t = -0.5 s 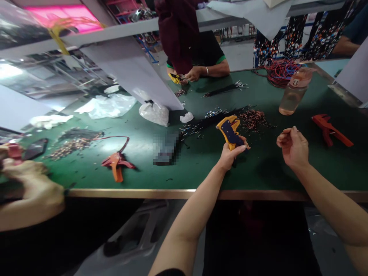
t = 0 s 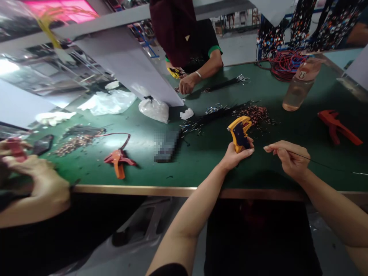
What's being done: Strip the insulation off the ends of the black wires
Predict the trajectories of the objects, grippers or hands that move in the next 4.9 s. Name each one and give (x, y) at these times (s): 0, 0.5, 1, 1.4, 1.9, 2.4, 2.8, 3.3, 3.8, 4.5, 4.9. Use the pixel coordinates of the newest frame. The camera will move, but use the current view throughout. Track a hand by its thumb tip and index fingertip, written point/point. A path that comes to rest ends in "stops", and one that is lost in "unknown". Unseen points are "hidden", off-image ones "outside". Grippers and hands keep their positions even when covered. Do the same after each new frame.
yellow and blue wire stripper: (240, 133) (239, 133) (236, 132) (235, 133) (236, 133) (236, 133) (238, 133) (208, 130) (195, 132) (212, 139) (211, 139)
single black wire: (305, 157) (306, 162) (304, 162) (304, 164) (304, 164) (304, 164) (303, 165) (303, 147) (271, 156) (259, 160) (280, 139)
left hand: (255, 151)/(252, 143) (254, 150)/(251, 145) (252, 145)/(247, 146) (251, 144)/(246, 146) (253, 145)/(247, 146) (252, 144)/(246, 146) (252, 143)/(245, 151) (221, 131)/(220, 129) (211, 130)/(209, 128) (224, 146)/(226, 142) (222, 146)/(223, 142)
right hand: (276, 150)/(265, 149) (271, 152)/(260, 154) (270, 152)/(260, 154) (271, 153)/(260, 153) (269, 153)/(259, 153) (269, 152)/(259, 153) (269, 152)/(259, 153) (277, 138)/(268, 137) (262, 144)/(256, 140) (250, 150)/(242, 145) (268, 131)/(262, 128)

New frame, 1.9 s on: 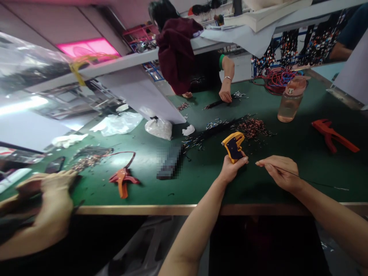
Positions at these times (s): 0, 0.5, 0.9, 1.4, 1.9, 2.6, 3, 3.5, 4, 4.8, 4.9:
yellow and blue wire stripper: (233, 147) (233, 147) (236, 147) (208, 146) (195, 148) (212, 154) (210, 154) (209, 155) (208, 155) (207, 156) (208, 151)
single black wire: (298, 176) (298, 175) (298, 176) (297, 158) (270, 167) (259, 172) (277, 150) (266, 145) (262, 149) (264, 161) (267, 163)
left hand: (250, 158)/(245, 159) (249, 157)/(244, 159) (249, 156)/(243, 164) (219, 146)/(219, 144) (210, 145)/(208, 144) (223, 160)/(225, 156) (221, 160)/(223, 156) (220, 160)/(221, 156) (218, 160)/(220, 157) (219, 160)/(220, 155) (220, 156)/(222, 150)
right hand: (265, 165)/(255, 166) (265, 165)/(255, 167) (265, 165)/(256, 167) (273, 150)/(264, 150) (260, 156)/(254, 152) (249, 162)/(242, 158) (265, 142)/(259, 139) (258, 139)/(252, 136) (255, 142)/(248, 140) (252, 151)/(245, 147) (255, 152)/(248, 148)

